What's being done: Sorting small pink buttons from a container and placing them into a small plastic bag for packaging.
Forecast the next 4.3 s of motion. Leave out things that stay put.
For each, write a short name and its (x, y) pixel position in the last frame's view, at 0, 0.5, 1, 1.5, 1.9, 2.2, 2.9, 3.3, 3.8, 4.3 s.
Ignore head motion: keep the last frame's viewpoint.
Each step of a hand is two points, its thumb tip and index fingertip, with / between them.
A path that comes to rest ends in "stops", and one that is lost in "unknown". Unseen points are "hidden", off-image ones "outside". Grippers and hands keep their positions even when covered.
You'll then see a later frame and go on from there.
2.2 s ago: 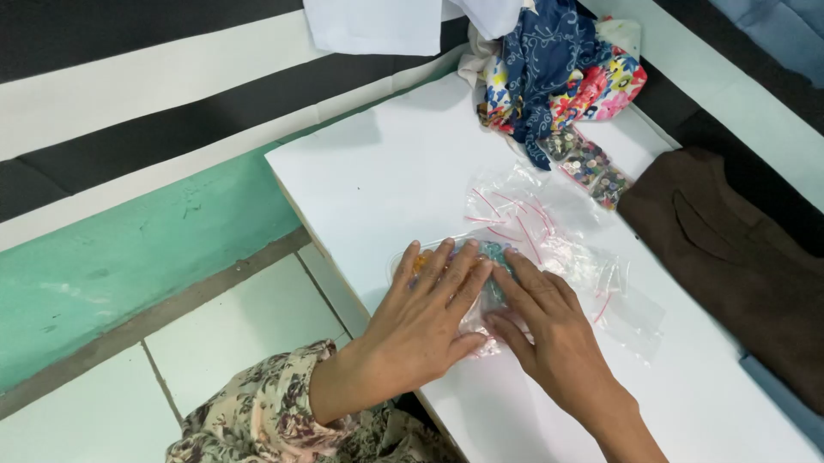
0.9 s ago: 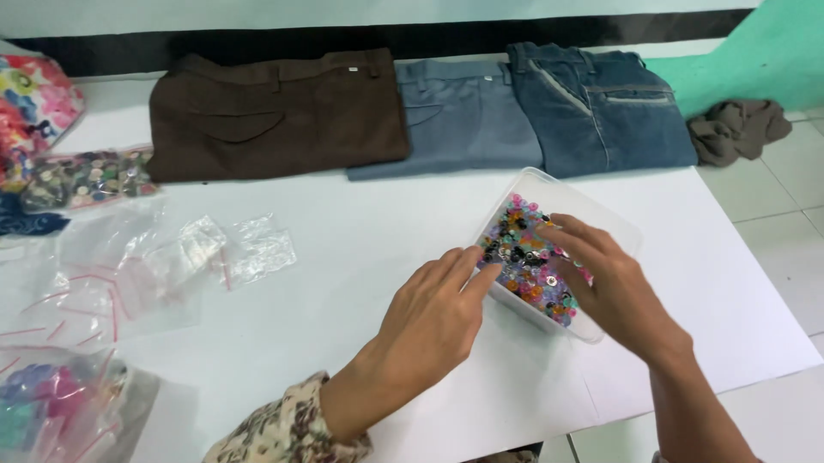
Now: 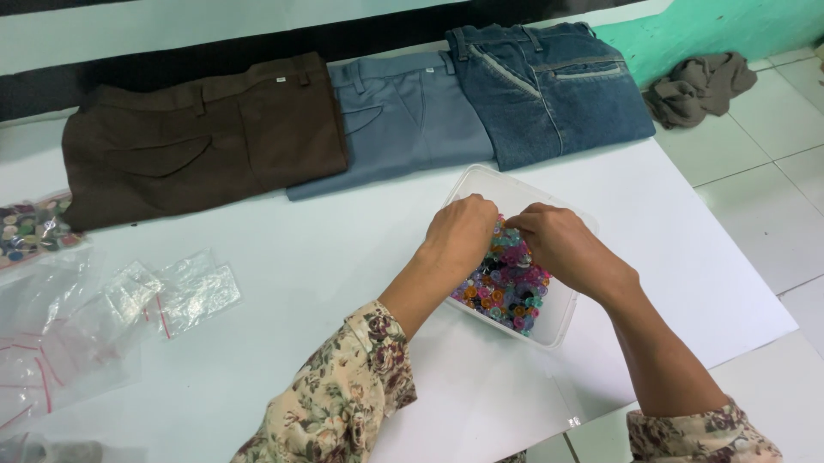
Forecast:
translucent purple button: hidden hidden (377, 280) (346, 303) (323, 320) (307, 331) stops
translucent purple button: hidden hidden (404, 274) (364, 300) (338, 317) (321, 328) stops
left hand: (472, 225)/(473, 233) (487, 218)/(475, 237) (362, 289)/(366, 276) (295, 338)/(299, 323) (332, 309)/(334, 291) (451, 253)/(459, 246) (450, 243)/(456, 234) (410, 258)/(428, 261) (315, 364)/(305, 360) (321, 357)/(316, 338)
right hand: (529, 233)/(510, 228) (524, 246)/(506, 244) (406, 284)/(400, 269) (325, 330)/(320, 319) (361, 314)/(353, 296) (492, 254)/(490, 236) (499, 262)/(491, 255) (475, 255)/(462, 239) (336, 363)/(325, 353) (343, 357)/(331, 343)

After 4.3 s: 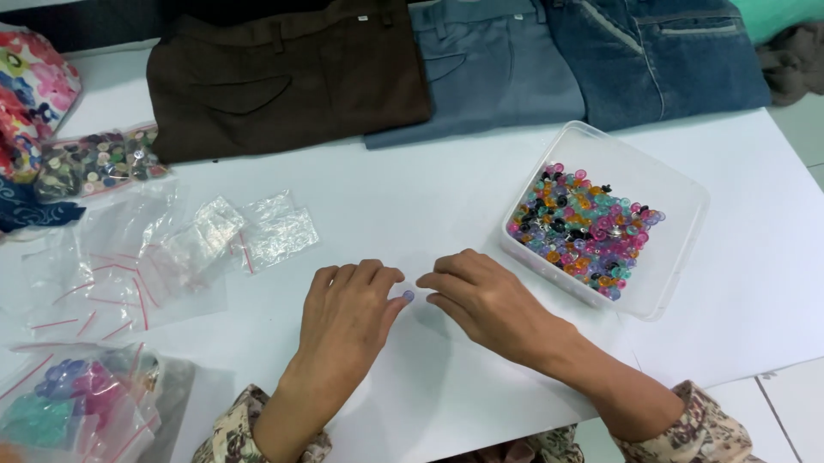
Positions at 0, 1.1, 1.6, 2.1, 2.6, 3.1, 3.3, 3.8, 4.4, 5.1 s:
left hand: (402, 297)/(398, 278) (543, 218)/(551, 232) (561, 206)/(568, 215) (509, 229)/(510, 241) (394, 326)/(395, 335) (435, 306)/(439, 297) (534, 267)/(546, 268) (555, 234)/(561, 241) (560, 229)/(564, 231) (507, 258)/(497, 244)
right hand: (432, 297)/(420, 282) (601, 255)/(595, 248) (609, 250)/(598, 239) (556, 235)/(557, 216) (420, 334)/(415, 325) (495, 305)/(492, 288) (598, 249)/(594, 237) (613, 262)/(600, 255) (613, 263)/(604, 260) (589, 238)/(576, 228)

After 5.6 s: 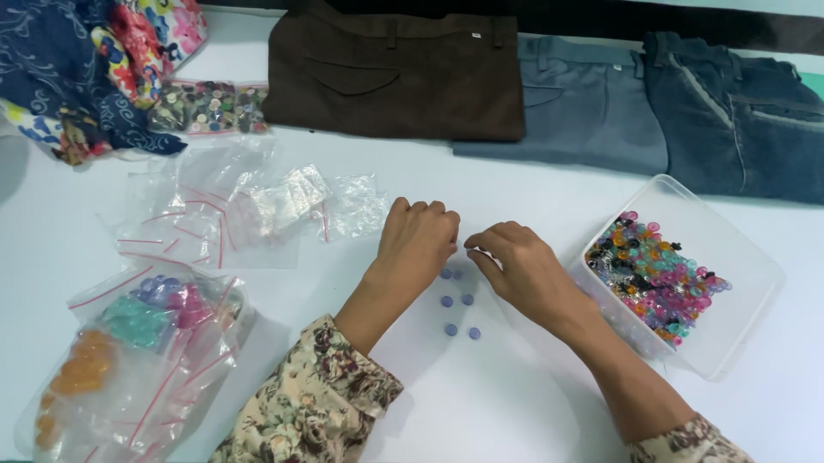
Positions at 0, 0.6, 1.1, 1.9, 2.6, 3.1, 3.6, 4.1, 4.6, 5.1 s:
translucent purple button: hidden hidden hidden hidden hidden hidden (482, 242) (460, 230) stops
left hand: (447, 245)/(445, 243) (507, 250)/(508, 239) (649, 295)/(655, 311) (660, 296)/(652, 309) (654, 297)/(665, 315) (622, 271)/(616, 269) (442, 233)/(442, 223) (439, 229)/(438, 221) (377, 197)/(378, 191) (347, 188)/(353, 190)
right hand: (473, 256)/(469, 248) (539, 257)/(536, 238) (700, 313)/(693, 299) (693, 310)/(699, 323) (732, 299)/(724, 288) (690, 290)/(683, 270) (485, 251)/(475, 239) (465, 237)/(458, 223) (452, 226)/(443, 214) (390, 231)/(395, 229)

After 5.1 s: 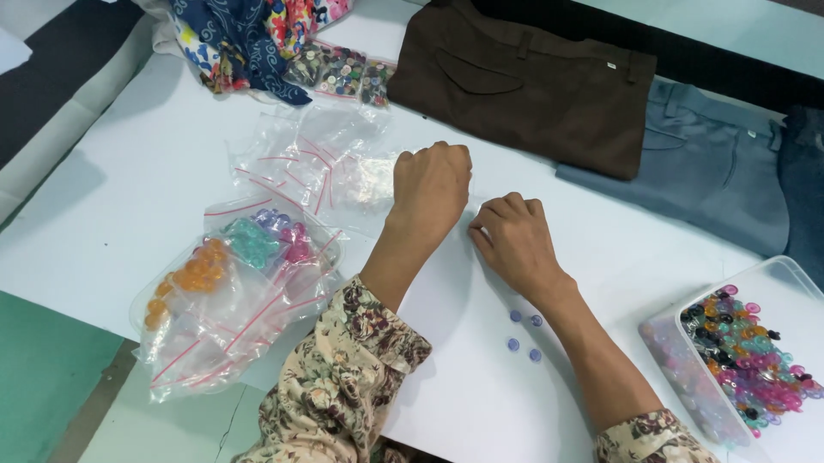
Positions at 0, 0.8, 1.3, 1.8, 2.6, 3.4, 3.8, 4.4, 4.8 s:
small clear zip bag with red seal: hidden (563, 190) (556, 220) (556, 236) (542, 206) (539, 217) (544, 224) (533, 195) (536, 203)
translucent purple button: (533, 242) (533, 242) (533, 242) (533, 242) (533, 242) (513, 245) (503, 247) hidden hidden
translucent purple button: (544, 249) (544, 249) (544, 249) (544, 249) (544, 249) (594, 208) hidden hidden hidden
left hand: (450, 178)/(454, 182) (588, 183)/(594, 180) (579, 223)/(564, 222) (586, 274)/(599, 223) (562, 232)/(567, 185) (559, 247)/(565, 199) (565, 255)/(571, 208) (552, 226)/(556, 177) (555, 235)/(561, 184)
right hand: (475, 231)/(480, 230) (588, 220)/(586, 214) (578, 224)/(587, 217) (581, 238)/(582, 237) (547, 238)/(549, 224) (591, 215)/(596, 197) (589, 219)/(595, 199) (539, 254)/(542, 235) (539, 265)/(534, 250)

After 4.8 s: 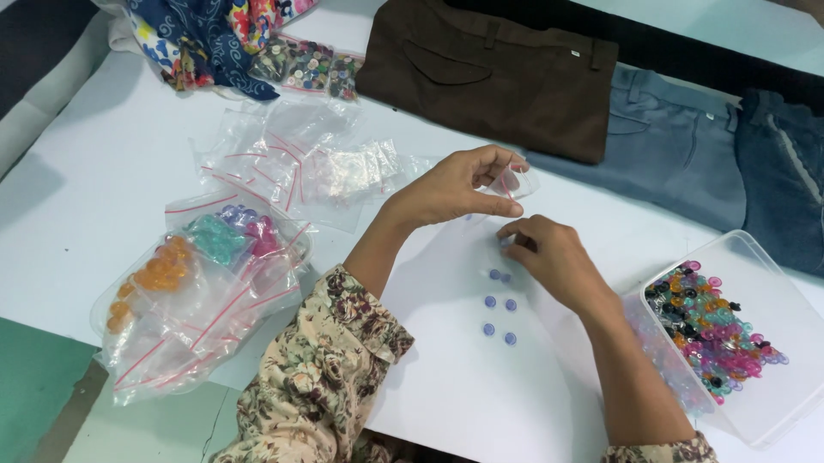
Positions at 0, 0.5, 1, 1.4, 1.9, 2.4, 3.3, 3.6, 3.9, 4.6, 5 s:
small clear zip bag with red seal: (505, 188) (516, 209) (507, 189) (498, 173) (519, 221) (525, 232) (507, 184) (518, 213) (528, 233) (497, 178) (500, 187)
translucent purple button: (506, 278) (506, 278) (506, 278) (504, 275) (572, 237) (569, 231) hidden hidden hidden hidden hidden
translucent purple button: (510, 305) (510, 305) (510, 305) (510, 305) (510, 305) (510, 305) (544, 268) (558, 253) (555, 231) hidden hidden
translucent purple button: (507, 244) (550, 204) hidden hidden hidden hidden hidden hidden hidden hidden hidden
left hand: (520, 216)/(525, 167) (530, 234)/(536, 191) (525, 213)/(532, 172) (513, 194)/(522, 150) (535, 245)/(540, 213) (539, 259)/(549, 223) (524, 211)/(531, 162) (528, 238)/(505, 203) (538, 261)/(552, 223) (508, 205)/(518, 161) (514, 216)/(523, 171)
right hand: (509, 248)/(504, 233) (550, 214)/(551, 195) (563, 207)/(562, 192) (501, 286)/(488, 284) (568, 247)/(561, 233) (560, 238)/(554, 213) (492, 303)/(480, 291) (563, 261)/(558, 254) (573, 236)/(566, 229) (519, 320)/(507, 298) (488, 333)/(486, 343)

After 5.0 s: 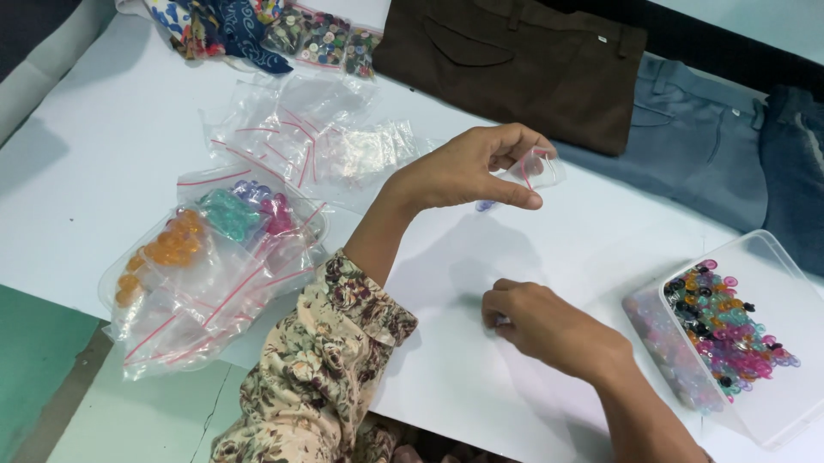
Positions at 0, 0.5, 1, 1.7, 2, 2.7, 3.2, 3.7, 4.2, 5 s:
small clear zip bag with red seal: (525, 176) (555, 242) (552, 244) (523, 198) (537, 198) (552, 173) (546, 183) (551, 187) (557, 189) (558, 189)
left hand: (539, 206)/(550, 160) (558, 270)/(582, 231) (560, 273)/(585, 237) (534, 154)/(572, 157) (537, 158)/(557, 165) (530, 196)/(532, 187) (533, 201)/(536, 192) (538, 223)/(535, 210) (541, 212)/(539, 203) (537, 204)/(536, 200)
right hand: (501, 325)/(499, 335) (599, 243)/(603, 236) (584, 245)/(577, 237) (533, 216)/(540, 191) (527, 216)/(530, 210) (542, 208)/(542, 211) (547, 206)/(549, 209) (546, 211)/(550, 210) (551, 206)/(555, 212) (545, 206)/(547, 218)

